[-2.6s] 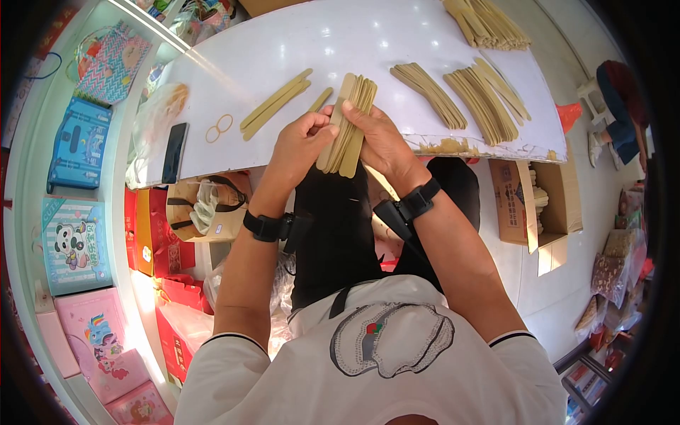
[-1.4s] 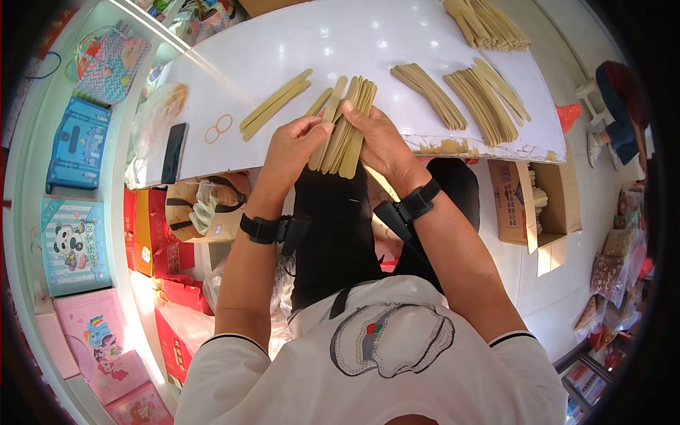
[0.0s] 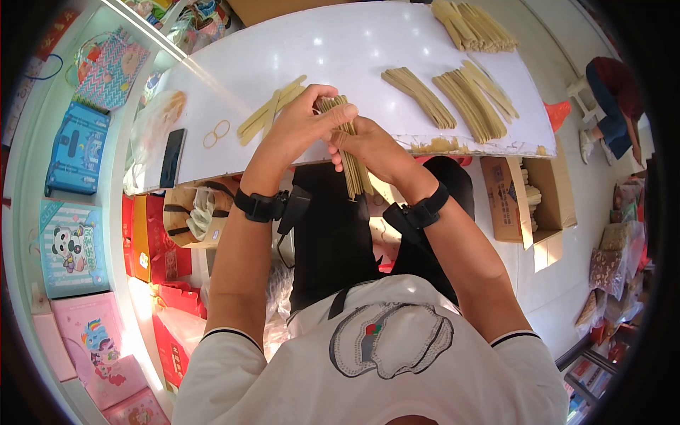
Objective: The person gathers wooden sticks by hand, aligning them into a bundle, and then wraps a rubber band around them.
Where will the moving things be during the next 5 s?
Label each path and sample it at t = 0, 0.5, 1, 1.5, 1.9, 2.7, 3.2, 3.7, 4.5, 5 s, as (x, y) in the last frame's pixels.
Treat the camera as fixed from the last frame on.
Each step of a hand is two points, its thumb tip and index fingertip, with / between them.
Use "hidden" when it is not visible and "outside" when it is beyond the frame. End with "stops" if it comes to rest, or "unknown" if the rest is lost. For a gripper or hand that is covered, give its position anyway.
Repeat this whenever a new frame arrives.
thick bundle of wooden sticks: (345, 143) (342, 139) (347, 128) (358, 129) (365, 129) (367, 128) (370, 128) (376, 130) (404, 103) (405, 102)
left hand: (350, 105)/(338, 102) (330, 102)/(323, 117) (329, 105)/(321, 120) (351, 131)/(346, 110) (357, 136)/(347, 109) (359, 137)/(347, 108) (357, 137)/(347, 110) (359, 138)/(354, 118) (386, 122)/(383, 99) (394, 124)/(391, 99)
right hand: (325, 132)/(326, 138) (337, 159)/(345, 149) (366, 138)/(363, 122) (364, 137)/(356, 117) (378, 139)/(375, 111) (382, 145)/(388, 109) (381, 144)/(391, 109) (390, 139)/(389, 111) (418, 125)/(425, 116) (413, 121)/(427, 112)

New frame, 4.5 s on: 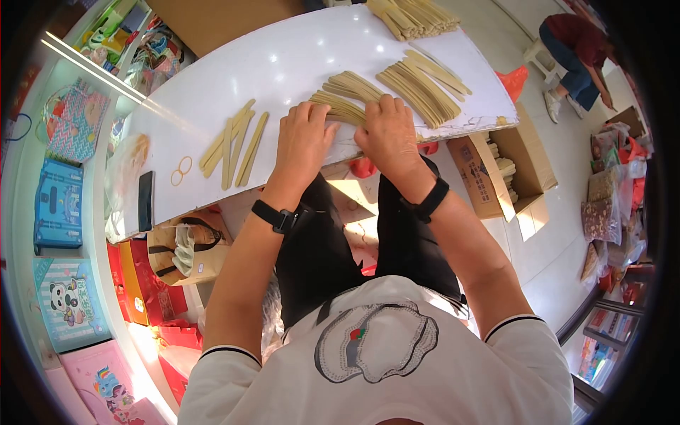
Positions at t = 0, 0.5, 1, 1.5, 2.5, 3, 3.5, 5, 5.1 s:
flat wooden stick: (253, 149) (253, 149) (253, 149) (242, 142) (267, 144) (267, 145) (268, 146) hidden hidden
flat wooden stick: (226, 153) (226, 153) (234, 146) (243, 140) (257, 137) (224, 153) (233, 146) (249, 143) (251, 148)
left hand: (334, 129)/(327, 108) (343, 129)/(335, 106) (263, 144)/(252, 135) (241, 149)/(237, 149) (253, 140)/(252, 146) (269, 149)/(264, 153) (227, 156)/(220, 159) (251, 150)/(239, 151) (253, 150)/(242, 153)
right hand: (366, 125)/(371, 115) (361, 122)/(372, 110) (323, 131)/(327, 115) (275, 134)/(273, 134) (277, 128)/(272, 134) stops

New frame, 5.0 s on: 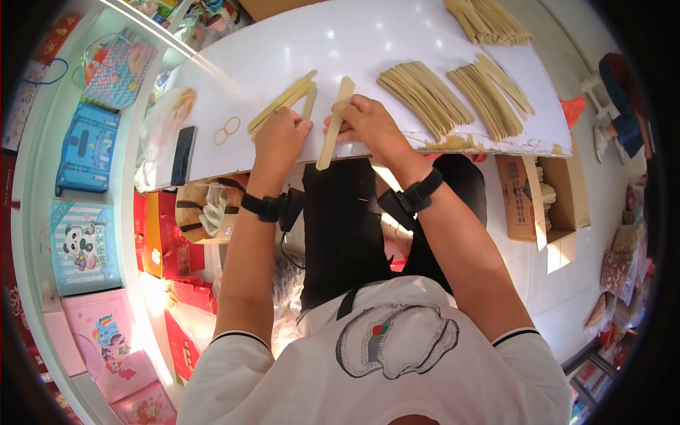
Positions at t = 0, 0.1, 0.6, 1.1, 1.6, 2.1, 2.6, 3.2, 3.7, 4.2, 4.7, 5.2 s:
flat wooden stick: (306, 115) (307, 119) (308, 125) (311, 128) (330, 128) hidden hidden hidden hidden hidden hidden hidden
left hand: (307, 122)/(293, 121) (308, 122)/(296, 123) (308, 128)/(298, 126) (308, 134)/(301, 129) (328, 121)/(328, 124) (339, 117)/(331, 119) (281, 107)/(277, 104) (332, 109)/(331, 113) (284, 106)/(278, 101) (269, 98)/(266, 97) (330, 118)/(325, 120) (282, 112)/(272, 108)

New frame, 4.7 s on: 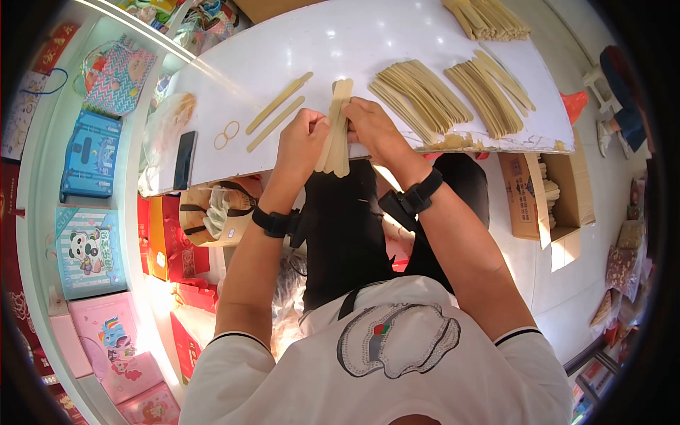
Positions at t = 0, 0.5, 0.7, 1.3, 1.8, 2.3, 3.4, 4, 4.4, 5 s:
flat wooden stick: (275, 123) (277, 120) (275, 122) (332, 126) hidden hidden hidden hidden hidden hidden
flat wooden stick: (276, 105) (276, 105) (276, 105) (276, 105) (278, 100) (276, 100) (330, 122) hidden hidden hidden
flat wooden stick: (279, 102) (279, 102) (279, 102) (279, 102) (281, 100) (289, 103) (289, 103) (290, 101) (288, 105) (293, 112)
left hand: (326, 120)/(322, 122) (279, 115)/(270, 112) (277, 122)/(268, 120) (330, 115)/(328, 120) (274, 98)/(269, 93) (274, 106)/(268, 103) (331, 117)/(328, 119) (292, 101)/(283, 99) (283, 111)/(275, 110) (288, 119)/(282, 115)

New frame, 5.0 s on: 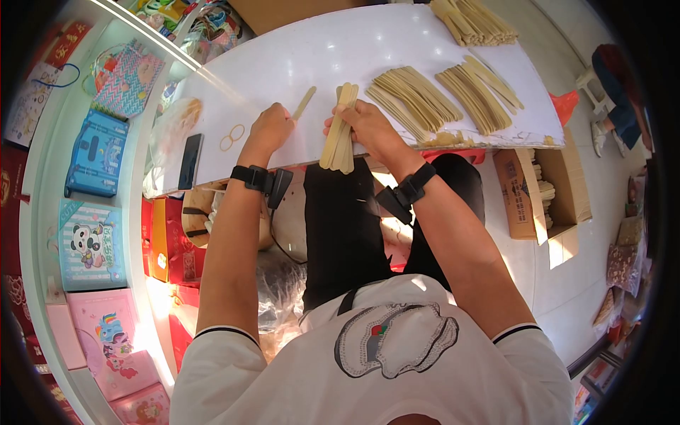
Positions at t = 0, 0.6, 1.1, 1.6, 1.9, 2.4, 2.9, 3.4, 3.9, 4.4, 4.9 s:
thin bundle of wooden sticks: (341, 129) (341, 130) (342, 127) (341, 128) (347, 122) (337, 107) (327, 131) stops
flat wooden stick: (295, 116) (306, 128) (297, 155) (315, 119) (344, 126) hidden hidden hidden hidden hidden hidden
left hand: (290, 122)/(285, 119) (300, 136)/(296, 127) (298, 167)/(299, 151) (306, 127)/(309, 124) (337, 127)/(332, 124) (332, 129)/(320, 124) (321, 143)/(316, 126) (316, 140)/(308, 124) (315, 140)/(308, 130) (307, 132)/(303, 125) (310, 149)/(307, 139)
right hand: (339, 107)/(334, 113) (341, 107)/(335, 114) (343, 105)/(338, 111) (344, 104)/(336, 111) (344, 101)/(336, 108) (340, 101)/(328, 101) (335, 114)/(338, 108) (339, 121)/(336, 112) (334, 136)/(333, 127) (336, 137)/(333, 120) (335, 139)/(331, 116)

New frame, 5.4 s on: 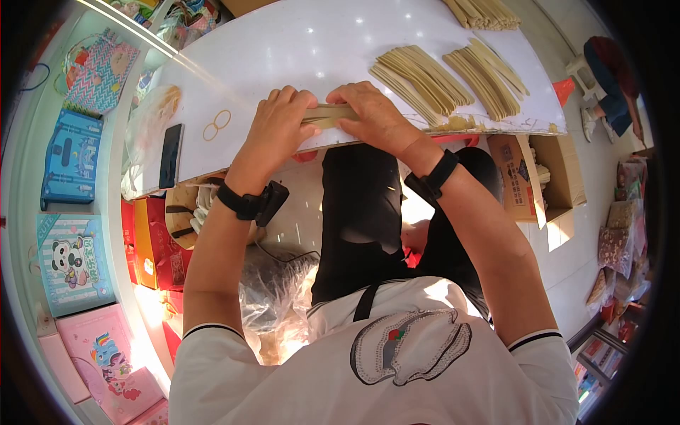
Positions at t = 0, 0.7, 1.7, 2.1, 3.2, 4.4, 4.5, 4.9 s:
left hand: (314, 129)/(312, 107) (314, 130)/(312, 118) (315, 128)/(310, 113) (319, 127)/(316, 111) (308, 106)/(304, 102) (284, 97)/(298, 96) (282, 96)/(298, 95) (304, 101)/(302, 96)
right hand: (342, 121)/(333, 99) (340, 103)/(335, 97) (351, 89)/(346, 84) (344, 100)/(342, 98) (352, 119)/(350, 111) (344, 118)/(341, 107) stops

